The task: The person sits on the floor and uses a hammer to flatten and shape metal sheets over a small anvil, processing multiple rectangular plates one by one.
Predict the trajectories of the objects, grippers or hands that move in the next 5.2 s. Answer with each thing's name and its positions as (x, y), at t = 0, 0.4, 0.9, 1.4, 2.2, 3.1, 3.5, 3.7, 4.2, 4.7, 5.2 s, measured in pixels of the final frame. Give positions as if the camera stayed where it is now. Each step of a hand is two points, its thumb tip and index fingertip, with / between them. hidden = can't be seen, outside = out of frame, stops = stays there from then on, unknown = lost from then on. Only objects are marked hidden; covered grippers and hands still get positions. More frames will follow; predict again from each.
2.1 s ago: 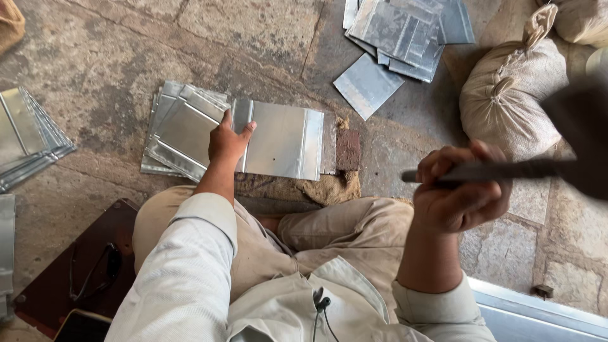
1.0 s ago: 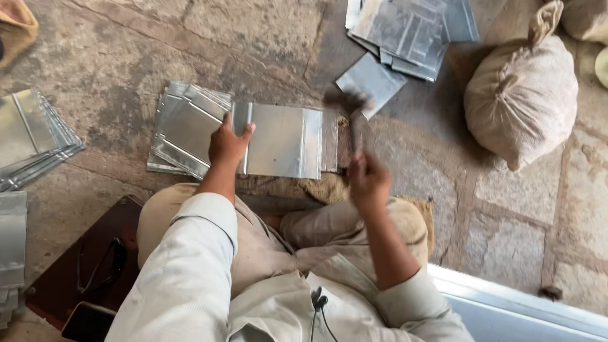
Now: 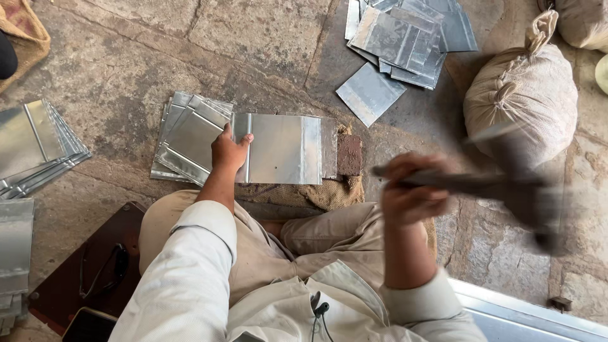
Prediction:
iron hammer: (480, 185) (365, 115) (320, 155) (396, 178) (322, 152) (418, 91) (326, 145) (351, 111) (315, 148) (419, 152) (444, 81)
right hand: (429, 194)/(412, 170) (368, 147)/(360, 147) (329, 174)/(328, 177) (366, 177)/(359, 166) (329, 171)/(330, 171) (406, 141)/(396, 131) (334, 163)/(330, 161) (357, 148)/(361, 137) (329, 163)/(330, 159) (389, 164)/(386, 152) (417, 128)/(414, 113)

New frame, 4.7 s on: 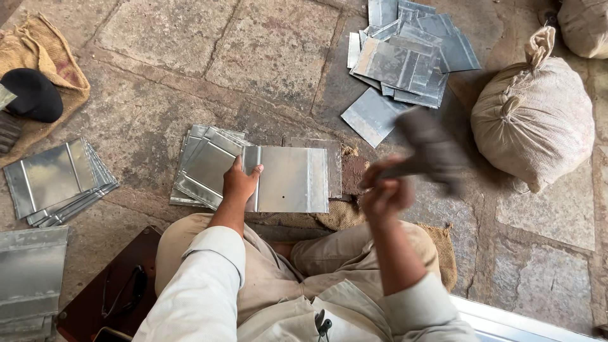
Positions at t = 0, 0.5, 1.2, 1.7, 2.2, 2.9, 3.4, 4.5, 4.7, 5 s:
iron hammer: (410, 165) (426, 98) (394, 104) (343, 117) (328, 140) (344, 154) (321, 168) (336, 170) (325, 176) (324, 183)
rectangular metal sheet with small hole: (285, 180) (285, 179) (284, 178) (285, 178) (284, 174) (283, 173) (283, 169) (281, 165) (278, 164) (276, 159)
left hand: (263, 165)/(237, 154) (265, 171)/(235, 157) (266, 171)/(235, 158) (266, 170)/(234, 153) (265, 166)/(234, 154) (262, 162)/(236, 154) (259, 158)/(234, 151) (255, 155)/(235, 154) (251, 152)/(232, 152) (249, 152)/(231, 151)
right hand: (383, 179)/(380, 167) (406, 143)/(403, 130) (381, 148)/(378, 133) (351, 151)/(355, 139) (339, 168)/(344, 157) (343, 175)/(342, 171) (332, 183)/(334, 180) (338, 189)/(341, 178) (336, 197)/(341, 188) (333, 202)/(338, 190)

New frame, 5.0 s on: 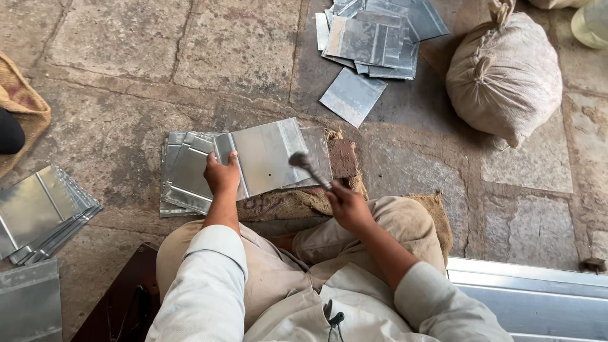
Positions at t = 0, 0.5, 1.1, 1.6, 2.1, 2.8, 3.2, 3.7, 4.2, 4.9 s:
iron hammer: (314, 175) (315, 179) (335, 164) (336, 172) (350, 179) (351, 176) (348, 178) (357, 185) (517, 194) (407, 177)
rectangular metal sheet with small hole: (263, 157) (257, 155) (255, 155) (258, 157) (258, 160) (281, 166) (283, 170) (267, 155) stops
left hand: (235, 153)/(216, 154) (225, 149)/(211, 152) (225, 149)/(205, 153) (223, 155)/(213, 156) (237, 146)/(240, 141) (319, 133)/(296, 118) (221, 153)/(209, 154) (237, 157)/(224, 162) (246, 154)/(227, 162) (244, 152)/(225, 157)
right hand: (326, 193)/(329, 180) (328, 194)/(331, 185) (343, 187)/(344, 180) (345, 188)/(342, 191) (341, 189)/(344, 193) (345, 186)/(345, 190) (344, 184)/(344, 188) (350, 195)/(353, 197) (456, 171)/(470, 161) (378, 202)/(369, 188)

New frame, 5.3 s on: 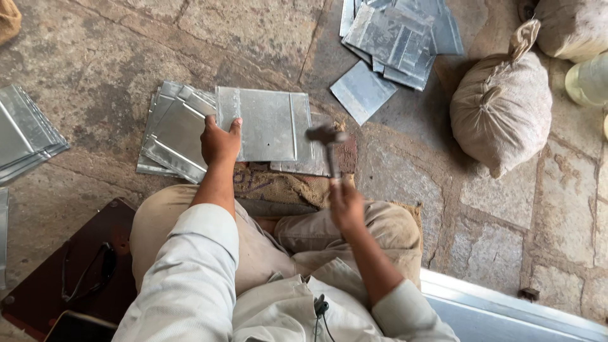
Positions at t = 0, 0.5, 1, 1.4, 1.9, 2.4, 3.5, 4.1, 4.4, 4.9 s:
iron hammer: (332, 158) (314, 177) (421, 206) (398, 134) (313, 157) (334, 168) (488, 171) (409, 122) (359, 179) (497, 178)
right hand: (334, 184)/(330, 194) (317, 193)/(318, 202) (375, 189)/(362, 187) (381, 175)/(367, 175) (323, 183)/(325, 196) (331, 186)/(330, 191) (440, 194)/(409, 177) (391, 164)/(377, 167) (342, 182)/(338, 184) (422, 189)/(402, 177)

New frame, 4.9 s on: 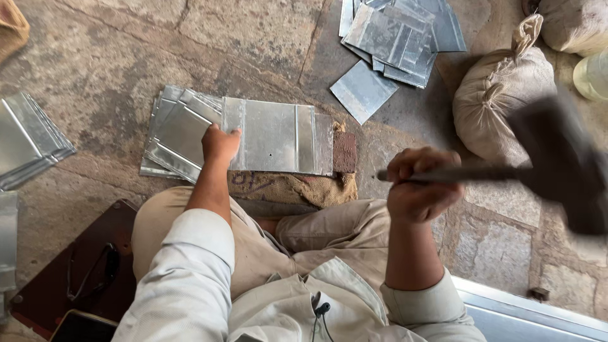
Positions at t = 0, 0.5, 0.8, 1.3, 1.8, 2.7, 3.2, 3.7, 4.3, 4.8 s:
iron hammer: (494, 174) (385, 115) (423, 194) (445, 130) (336, 137) (438, 119) (330, 139) (319, 156) (362, 163) (455, 150)
left hand: (239, 128)/(216, 125) (243, 125)/(218, 125) (244, 126)/(220, 122) (243, 128)/(219, 122) (243, 126)/(216, 112) stops
right hand: (420, 187)/(400, 176) (381, 157)/(367, 168) (377, 186)/(363, 181) (415, 166)/(398, 168) (344, 163)/(339, 176) (420, 163)/(404, 155) (337, 168)/(335, 179) (326, 172)/(326, 190) (348, 175)/(338, 172) (414, 173)/(392, 159)

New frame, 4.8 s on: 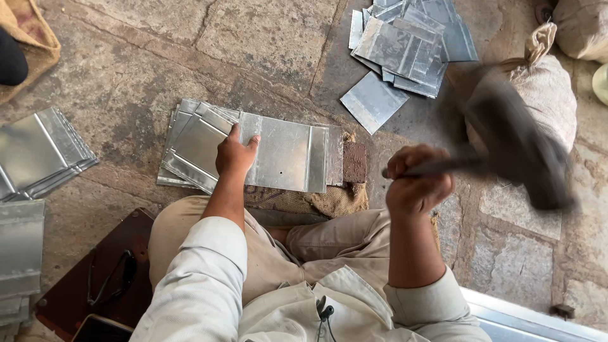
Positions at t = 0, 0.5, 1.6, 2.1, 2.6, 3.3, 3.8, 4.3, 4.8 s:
iron hammer: (470, 160) (365, 124) (329, 152) (451, 169) (410, 91) (452, 87) (337, 129) (351, 139) (464, 122)
right hand: (427, 183)/(405, 169) (365, 155)/(356, 166) (335, 173)/(332, 176) (414, 182)/(394, 162) (404, 146)/(389, 140) (425, 139)/(404, 143) (349, 155)/(346, 170) (349, 164)/(346, 166) (419, 157)/(400, 143)

